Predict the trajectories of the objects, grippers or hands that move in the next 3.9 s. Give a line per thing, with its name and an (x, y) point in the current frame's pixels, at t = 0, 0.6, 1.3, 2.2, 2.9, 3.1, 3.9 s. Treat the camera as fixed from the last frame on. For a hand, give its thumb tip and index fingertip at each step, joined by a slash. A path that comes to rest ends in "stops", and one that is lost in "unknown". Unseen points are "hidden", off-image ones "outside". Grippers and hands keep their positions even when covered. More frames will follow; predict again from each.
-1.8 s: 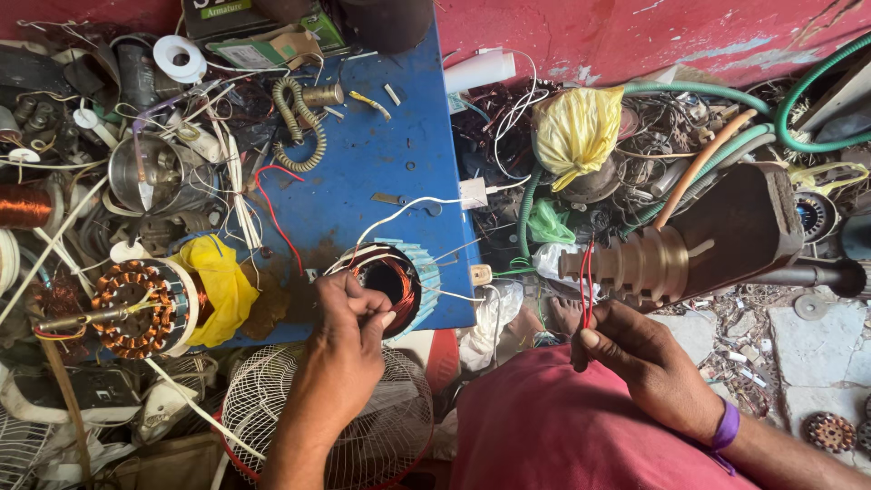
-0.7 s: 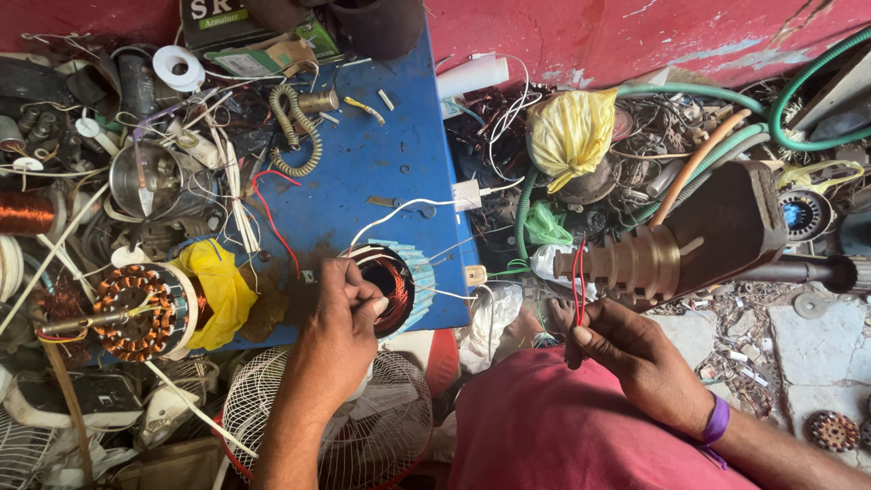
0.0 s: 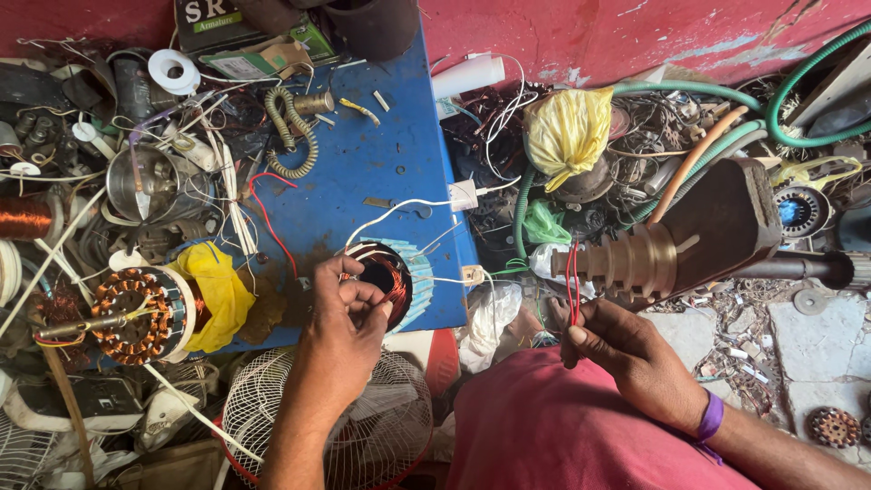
left hand: (386, 306)/(356, 267) (400, 283)/(391, 282) (362, 302)/(377, 271) (378, 358)/(329, 314) (350, 334)/(363, 312) (379, 334)/(373, 318) (431, 330)/(395, 310)

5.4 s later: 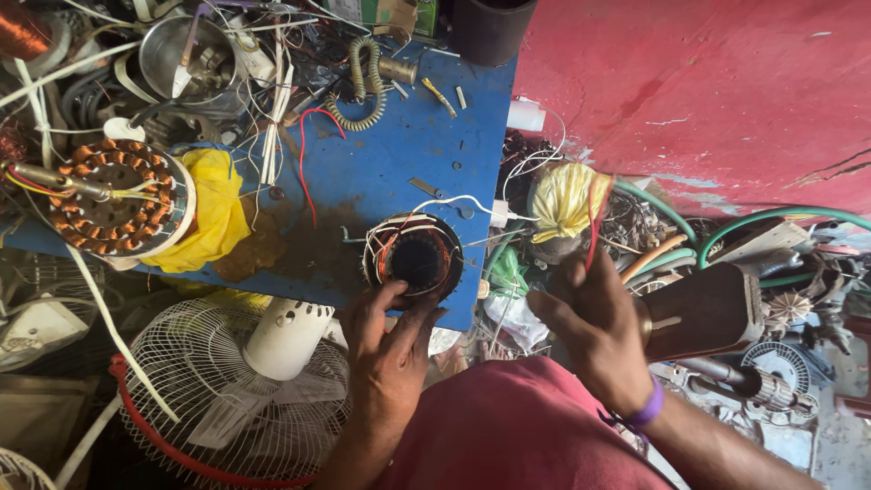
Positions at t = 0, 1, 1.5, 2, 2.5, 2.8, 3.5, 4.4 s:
red test lead wire: (591, 229) (519, 199) (520, 205) (511, 211) (518, 212) (504, 202) (506, 202) (508, 210)
red test lead wire: (597, 229) (527, 199) (529, 205) (521, 212) (526, 213) (514, 202) (515, 202) (518, 210)
left hand: (440, 322)/(437, 293) (427, 314)/(418, 287) (423, 282)/(414, 279) (422, 278)/(413, 278) (428, 304)/(418, 287) (436, 320)/(423, 289) (409, 323)/(428, 300) (410, 327)/(425, 296)
right hand: (541, 303)/(572, 285) (463, 279)/(465, 263) (461, 286)/(478, 248) (441, 285)/(481, 249) (462, 278)/(479, 249) (439, 267)/(465, 253) (445, 288)/(469, 250) (445, 284)/(460, 252)

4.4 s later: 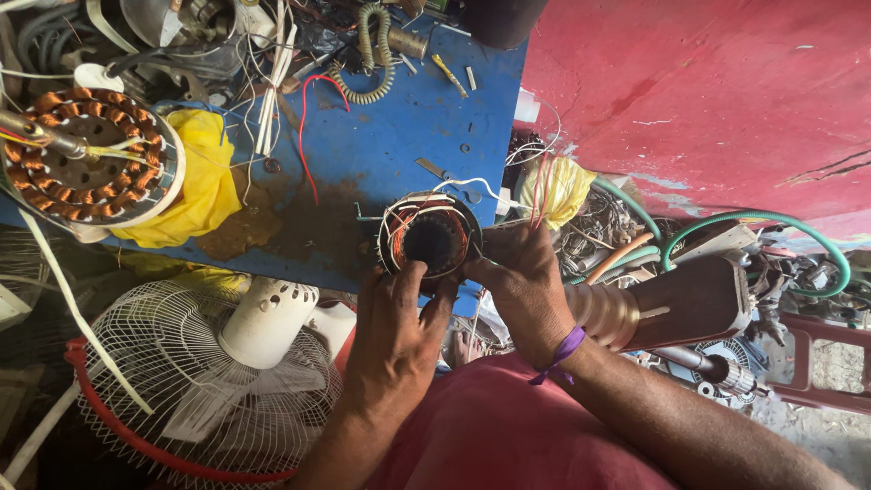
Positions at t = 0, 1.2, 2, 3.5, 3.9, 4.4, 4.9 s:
red test lead wire: (535, 193) (583, 224) (623, 257) (640, 270) (636, 267) (624, 268) (615, 270)
red test lead wire: (546, 193) (588, 224) (630, 257) (648, 271) (644, 269) (634, 268) (625, 269)
left hand: (426, 311)/(446, 278) (438, 294)/(437, 256) (454, 270)/(437, 271) (436, 278)/(423, 277) (451, 258)/(434, 256) (453, 259)/(443, 257) (449, 261)/(450, 249)
right hand: (467, 267)/(481, 235) (534, 286)/(537, 246) (613, 304)/(592, 306) (609, 322)/(635, 337) (605, 322)/(630, 335) (595, 323)/(624, 334) (587, 325)/(610, 333)

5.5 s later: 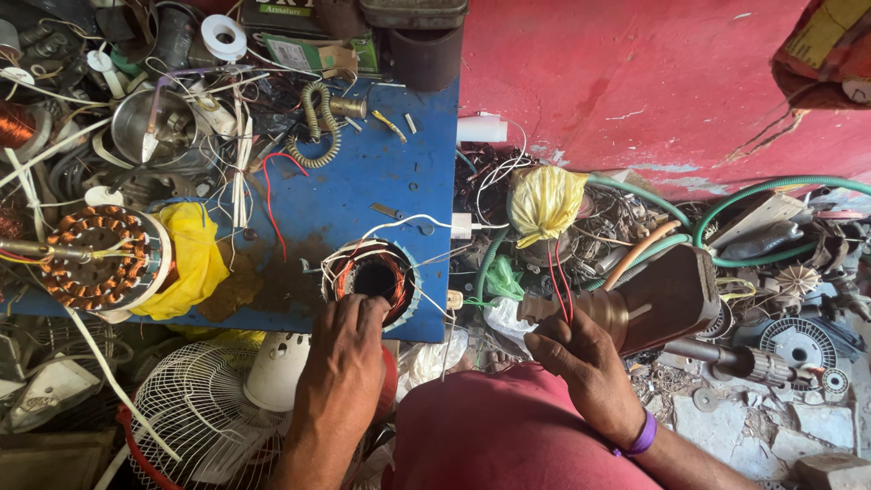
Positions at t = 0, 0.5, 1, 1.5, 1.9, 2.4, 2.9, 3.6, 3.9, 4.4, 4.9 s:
red test lead wire: (554, 283) (545, 282) (605, 230) (402, 153) (385, 167) (429, 206) (500, 270) (415, 282) (417, 281) (414, 289) (501, 283)
red test lead wire: (565, 280) (555, 280) (613, 226) (407, 144) (388, 154) (436, 196) (514, 266) (429, 264) (432, 264) (432, 274) (513, 280)
left hand: (368, 338)/(379, 305) (384, 323)/(379, 305) (379, 282)/(377, 281) (362, 315)/(364, 276) (330, 319)/(327, 292) (345, 316)/(343, 291) (374, 311)/(370, 302) (371, 314)/(367, 311) (371, 316)/(370, 309) (371, 316)/(370, 311) (371, 358)/(369, 338)
right hand: (537, 343)/(559, 345) (532, 344)/(555, 347) (569, 295)/(567, 284) (416, 204)/(427, 165) (409, 196)/(419, 177) (491, 167)/(500, 152) (447, 333)/(451, 304) (402, 320)/(419, 301) (403, 317)/(416, 305) (408, 325)/(415, 316) (445, 348)/(449, 327)

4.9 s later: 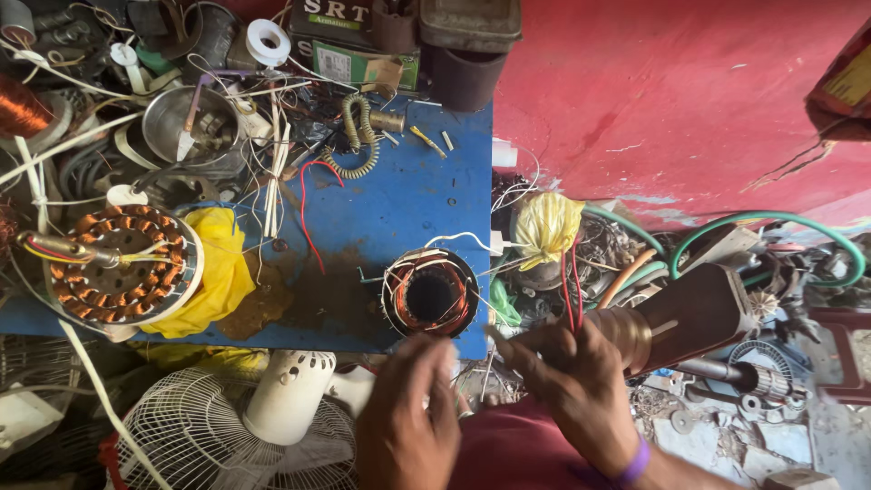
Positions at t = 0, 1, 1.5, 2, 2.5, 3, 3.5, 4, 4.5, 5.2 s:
red test lead wire: (566, 291) (590, 343) (536, 388) (538, 399) (454, 380) (436, 346) (443, 343) (440, 343) (443, 343) (437, 361)
red test lead wire: (578, 289) (596, 337) (545, 371) (540, 386) (561, 333) (541, 344) (529, 349) stops
left hand: (442, 367)/(437, 347) (496, 441)/(518, 449) (564, 418)/(548, 403) (562, 428)/(560, 415) (473, 417)/(487, 414) (450, 385)/(431, 377) (459, 383)/(439, 375) (458, 389)/(436, 378) (459, 385)/(438, 375) (456, 403)/(437, 399)
right hand: (512, 356)/(512, 335) (624, 371)/(625, 404) (579, 417)/(559, 429) (571, 426)/(550, 439) (576, 375)/(564, 385) (580, 388)/(568, 360) (575, 397)/(555, 361) (573, 396)/(552, 368) stops

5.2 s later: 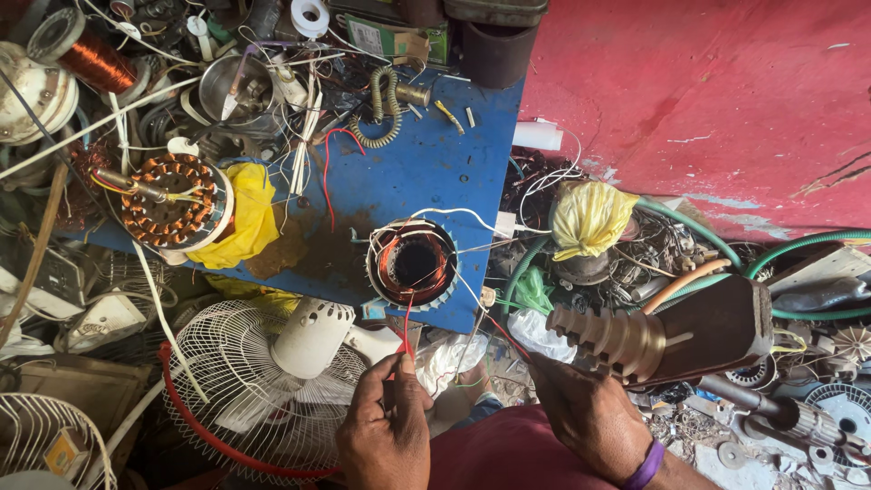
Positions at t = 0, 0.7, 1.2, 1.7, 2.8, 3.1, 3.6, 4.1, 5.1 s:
red test lead wire: (407, 324) (383, 304) (382, 265) (380, 258) (378, 261) (378, 257) stops
red test lead wire: (505, 335) (472, 308) (437, 297) (434, 295) (450, 304) stops
left hand: (414, 364)/(402, 358) (382, 337)/(391, 360) (382, 293)/(392, 311) (377, 281)/(389, 297) (375, 288)/(385, 312) (376, 281)/(385, 306) (376, 280)/(385, 306) stops
right hand: (543, 386)/(531, 357) (512, 349)/(515, 327) (462, 332)/(462, 310) (464, 335)/(464, 313) (478, 344)/(478, 322) (474, 341)/(477, 322) stops

